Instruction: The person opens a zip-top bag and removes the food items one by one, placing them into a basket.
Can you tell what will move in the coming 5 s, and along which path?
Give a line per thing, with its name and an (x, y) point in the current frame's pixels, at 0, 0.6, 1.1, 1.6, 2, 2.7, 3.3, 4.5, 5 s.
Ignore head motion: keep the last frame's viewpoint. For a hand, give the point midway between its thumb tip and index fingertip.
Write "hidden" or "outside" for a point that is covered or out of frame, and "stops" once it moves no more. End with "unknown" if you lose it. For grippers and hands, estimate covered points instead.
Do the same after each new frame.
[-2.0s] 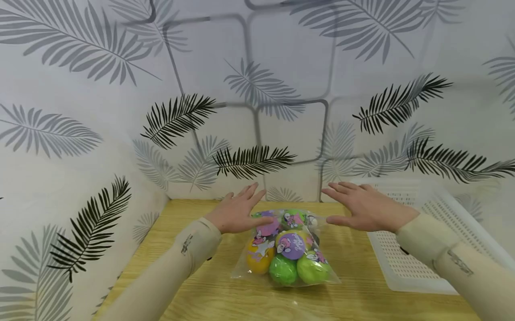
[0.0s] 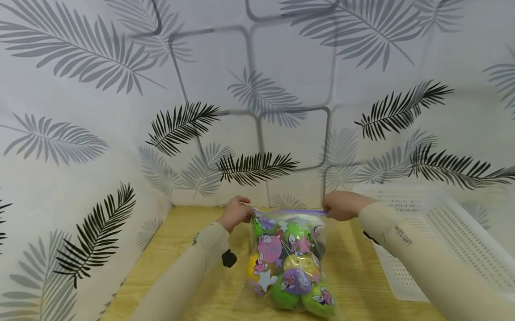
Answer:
clear printed zip-top bag with purple seal: (290, 260) (294, 237) (293, 229) (292, 231) (292, 231) (291, 236) stops
white radish with green leaves: (296, 219) (303, 210) (302, 211) (301, 210) (302, 211) (300, 211) (298, 210) (297, 213) (291, 210)
green wrinkled cabbage: (265, 229) (265, 218) (266, 219) (267, 222) (267, 222) (268, 225) (263, 225) (269, 227) (271, 227)
left hand: (255, 203) (250, 188) (251, 196) (250, 199) (251, 197) (252, 198) (243, 200) (271, 220) (281, 224)
right hand: (325, 209) (335, 201) (337, 203) (323, 199) (290, 191) (258, 196) (304, 199) (324, 196) (301, 202)

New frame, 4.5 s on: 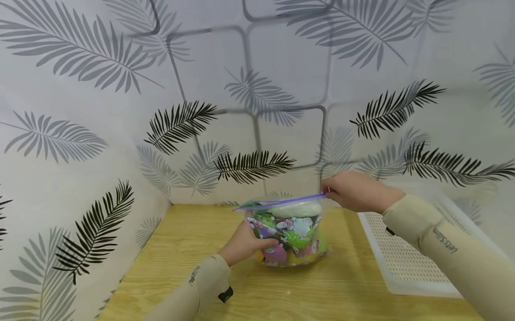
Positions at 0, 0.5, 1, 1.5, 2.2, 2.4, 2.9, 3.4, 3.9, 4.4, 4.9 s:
white radish with green leaves: (294, 210) (289, 207) (295, 206) (295, 207) (292, 200) (291, 198) (324, 191) hidden (414, 206) (401, 238) (401, 238)
left hand: (268, 218) (278, 222) (280, 221) (278, 219) (279, 225) (280, 225) (282, 226) stops
right hand: (320, 193) (297, 199) (299, 205) (303, 208) (294, 195) (294, 194) (327, 187) (392, 182) (414, 203) (405, 210) (313, 193)

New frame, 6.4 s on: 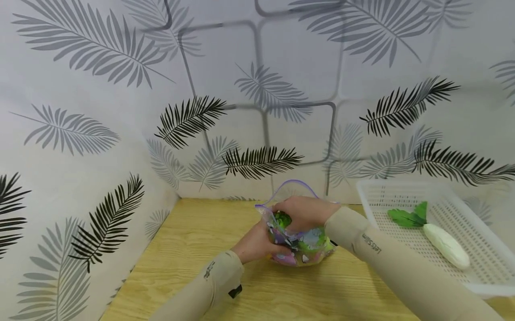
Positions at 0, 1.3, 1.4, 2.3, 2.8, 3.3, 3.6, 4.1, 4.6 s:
green wrinkled cabbage: (282, 220) (339, 189) (361, 188) (417, 250) stops
right hand: (278, 216) (336, 186) (354, 186) (401, 232) (334, 207) (293, 210) (288, 213) stops

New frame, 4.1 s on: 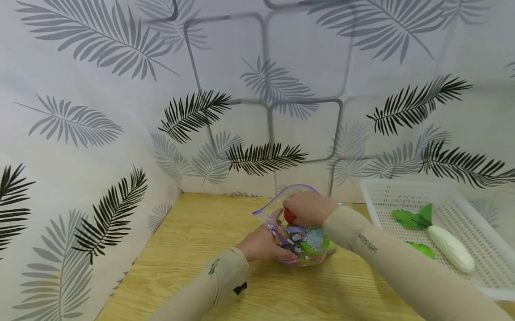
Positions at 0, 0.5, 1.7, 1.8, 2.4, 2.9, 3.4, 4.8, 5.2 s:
red apple: (290, 216) (291, 217) (290, 216) (292, 215) (322, 207) (365, 197) (410, 212) (414, 233) (414, 233)
right hand: (290, 212) (290, 209) (288, 209) (289, 208) (315, 196) (357, 189) (395, 203) (349, 185) (322, 188)

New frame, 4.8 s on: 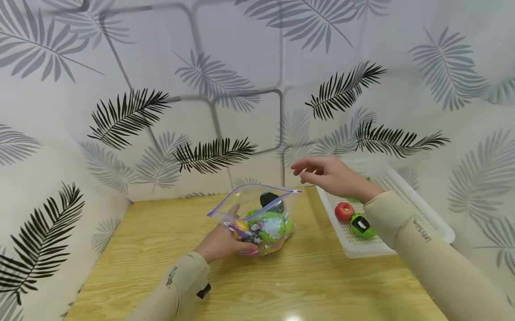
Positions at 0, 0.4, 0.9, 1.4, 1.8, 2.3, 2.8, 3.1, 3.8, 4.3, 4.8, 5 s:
bright green bumpy round fruit: (271, 226) (271, 226) (272, 227) (272, 227) (269, 230) (263, 228) (258, 220) (258, 197) (345, 207) (358, 232) stops
right hand: (293, 172) (268, 178) (255, 200) (262, 204) (262, 213) (262, 227) (256, 211) (259, 189) (335, 197) (349, 221) (308, 196) (282, 195)

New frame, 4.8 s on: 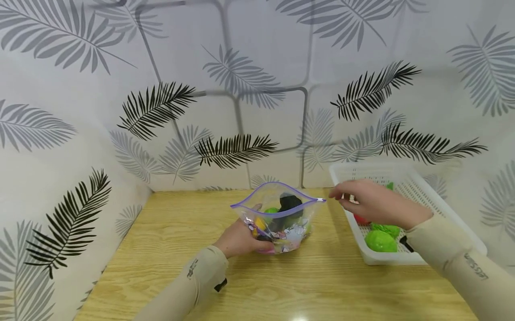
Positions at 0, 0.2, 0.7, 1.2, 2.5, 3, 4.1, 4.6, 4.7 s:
dark avocado: (291, 205) (291, 205) (286, 208) (285, 207) (300, 201) (347, 196) (400, 242) stops
right hand: (329, 198) (302, 195) (282, 202) (289, 206) (295, 196) (337, 191) (386, 233) (328, 202) (313, 199)

